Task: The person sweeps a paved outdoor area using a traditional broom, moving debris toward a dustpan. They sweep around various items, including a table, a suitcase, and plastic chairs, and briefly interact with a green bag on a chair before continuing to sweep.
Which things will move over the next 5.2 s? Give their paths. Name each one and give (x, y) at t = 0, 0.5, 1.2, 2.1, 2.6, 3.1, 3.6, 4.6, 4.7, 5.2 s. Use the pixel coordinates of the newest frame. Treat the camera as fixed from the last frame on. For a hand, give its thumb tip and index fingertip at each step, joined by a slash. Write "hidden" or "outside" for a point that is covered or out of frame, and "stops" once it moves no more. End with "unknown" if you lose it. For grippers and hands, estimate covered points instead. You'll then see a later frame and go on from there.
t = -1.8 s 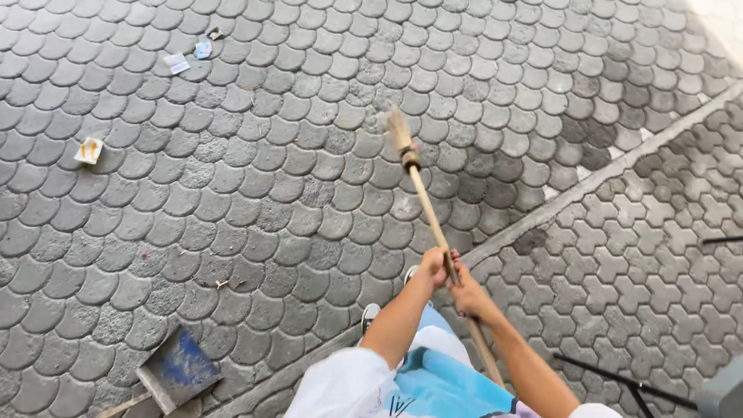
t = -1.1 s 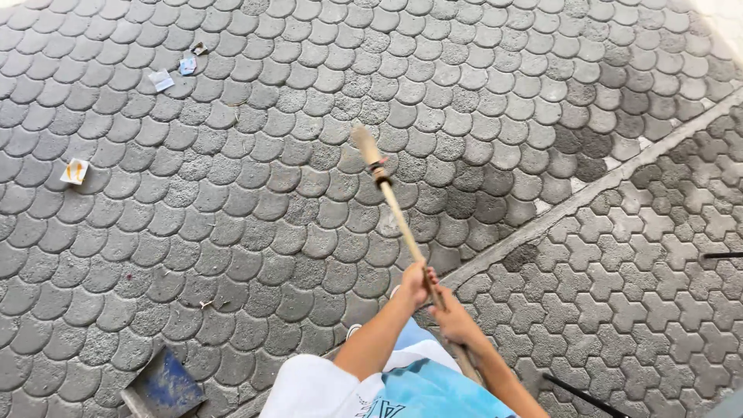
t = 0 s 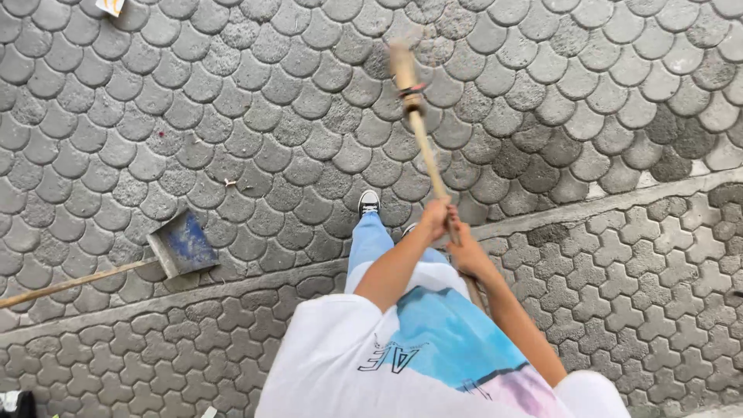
wooden-handled straw broom: (428, 160) (437, 143) (374, 128) (382, 85) (302, 132) (419, 73) (329, 77) (377, 27) (404, 3) (354, 56)
left hand: (449, 200)/(451, 203) (456, 189)/(458, 193) (401, 166)/(408, 175) (408, 136)/(406, 137) (339, 162)/(341, 168) (435, 127)/(434, 131) (359, 122)/(364, 126) (406, 76)/(409, 78) (432, 61)/(433, 64) (389, 96)/(388, 98)
right hand: (446, 243)/(454, 226) (455, 235)/(459, 222) (405, 222)/(408, 198) (393, 184)/(402, 159) (348, 206)/(347, 184) (417, 166)/(428, 152) (381, 158)/(378, 141) (428, 113)/(425, 94) (443, 96)/(445, 76) (405, 119)/(401, 101)

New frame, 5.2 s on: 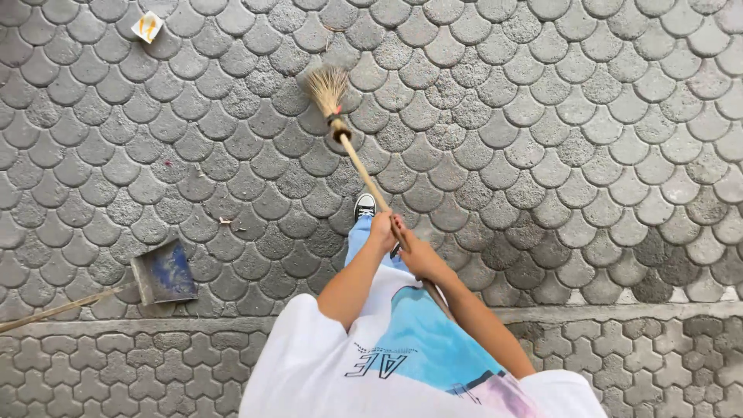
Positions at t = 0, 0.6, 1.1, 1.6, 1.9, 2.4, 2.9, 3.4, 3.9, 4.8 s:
wooden-handled straw broom: (363, 173) (365, 140) (414, 108) (338, 112) (427, 101) (433, 86) (406, 77) (374, 82) (404, 79) (339, 60)
left hand: (391, 210)/(389, 210) (390, 182)/(391, 181) (433, 161)/(435, 168) (370, 157)/(372, 161) (443, 154)/(443, 155) (452, 145)/(451, 142) (432, 137)/(429, 133) (406, 129)/(403, 127) (434, 122)/(431, 122) (381, 105)/(379, 103)
right hand: (399, 253)/(400, 230) (390, 219)/(392, 202) (419, 204)/(428, 188) (364, 200)/(372, 182) (427, 189)/(437, 176) (442, 183)/(452, 164) (432, 172)/(437, 155) (410, 156)/(412, 137) (434, 150)/(436, 129) (387, 127)/(385, 109)

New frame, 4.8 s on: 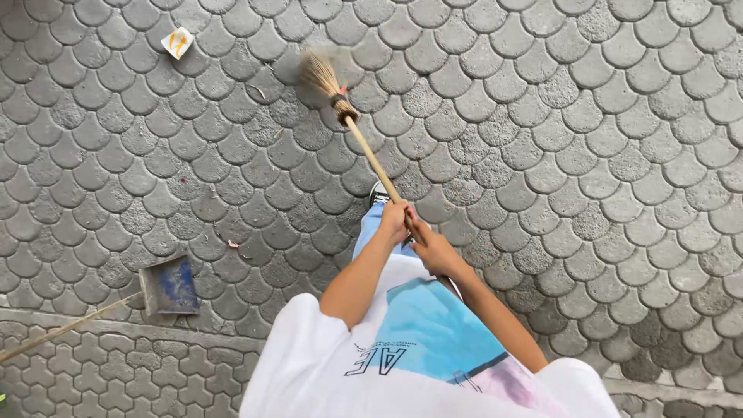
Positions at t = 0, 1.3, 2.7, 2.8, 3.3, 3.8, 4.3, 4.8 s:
wooden-handled straw broom: (371, 160) (395, 110) (410, 33) (445, 9) (345, 50) outside (302, 31) (357, 51)
left hand: (407, 203)/(405, 200) (417, 157)/(413, 154) (436, 92)/(435, 95) (462, 74)/(462, 77) (377, 97)/(379, 99) (389, 44)/(390, 47) (330, 69)/(335, 76) (379, 97)/(378, 94)
right hand: (410, 246)/(410, 222) (403, 194)/(409, 180) (435, 137)/(439, 121) (456, 115)/(463, 97) (380, 130)/(381, 111) (356, 81)/(370, 68) (295, 102)/(300, 81) (357, 132)/(366, 112)

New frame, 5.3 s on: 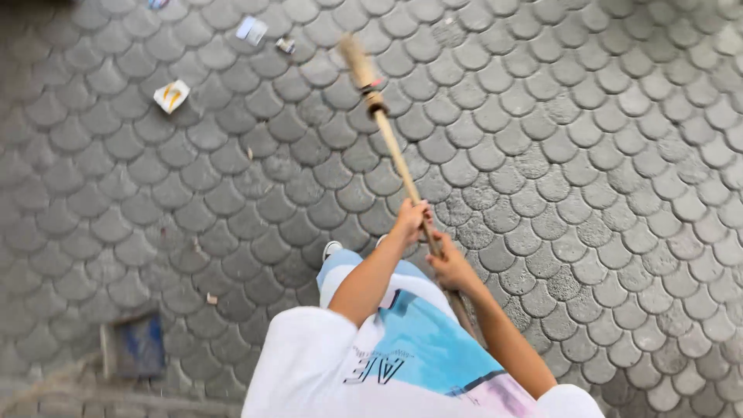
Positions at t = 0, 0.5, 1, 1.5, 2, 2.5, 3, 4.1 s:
wooden-handled straw broom: (399, 160) (334, 212) (321, 342) outside (419, 351) outside (510, 400) (379, 280)
left hand: (426, 202)/(422, 199) (374, 223)/(372, 226) (362, 303)/(356, 303) (445, 405)/(444, 401) (423, 315)/(420, 310) (516, 416)/(518, 412) (491, 354)/(483, 350) (380, 238)/(375, 250)
right hand: (426, 258)/(429, 236) (407, 276)/(399, 254) (391, 332)/(380, 320) (465, 371)/(451, 370) (446, 303)/(439, 305) (532, 404)/(532, 403) (511, 355)/(512, 343) (403, 237)/(407, 235)

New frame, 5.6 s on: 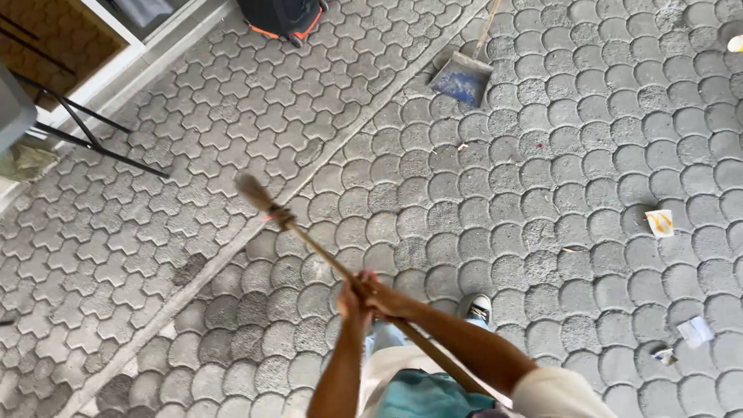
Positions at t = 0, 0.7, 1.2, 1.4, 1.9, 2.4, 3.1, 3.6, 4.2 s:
wooden-handled straw broom: (331, 260) (457, 247) (445, 290) (457, 291) (360, 411) (447, 356) (442, 380) (503, 411) (592, 401)
left hand: (350, 276)/(360, 273) (485, 273)/(492, 272) (489, 307)/(487, 307) (506, 307)/(495, 301) outside/(395, 413) (496, 388)/(489, 374) (476, 406)/(489, 400) outside/(546, 415) outside
right hand: (371, 303)/(360, 289) (519, 303)/(500, 284) (508, 327)/(496, 315) (524, 340)/(514, 329) outside/(425, 410) (519, 409)/(512, 405) outside/(493, 408) outside outside

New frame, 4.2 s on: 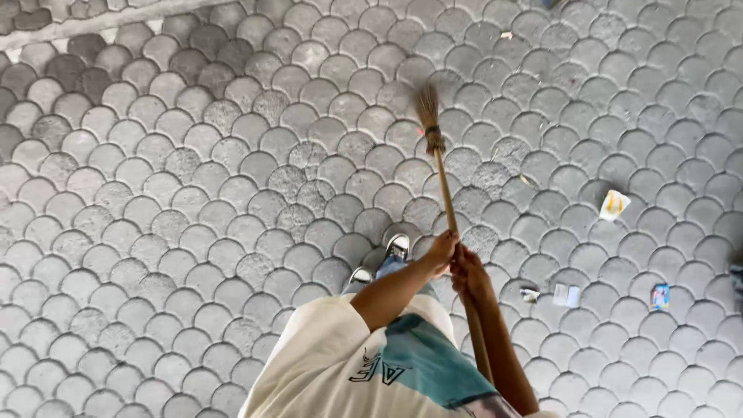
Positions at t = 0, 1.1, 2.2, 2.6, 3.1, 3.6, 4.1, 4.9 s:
wooden-handled straw broom: (447, 195) (357, 252) (350, 274) (371, 262) (326, 257) (351, 255) (382, 272) (313, 254)
left hand: (458, 236)/(461, 241) (376, 296)/(372, 283) (372, 305)/(372, 299) (388, 299)/(379, 285) (344, 290)/(335, 281) (375, 292)/(366, 282) (403, 306)/(393, 293) (343, 283)/(331, 273)
right hand: (461, 258)/(462, 251) (385, 324)/(388, 310) (376, 333)/(378, 317) (387, 329)/(392, 312) (353, 318)/(351, 302) (372, 322)/(374, 307) (399, 332)/(403, 318) (347, 318)/(345, 302)

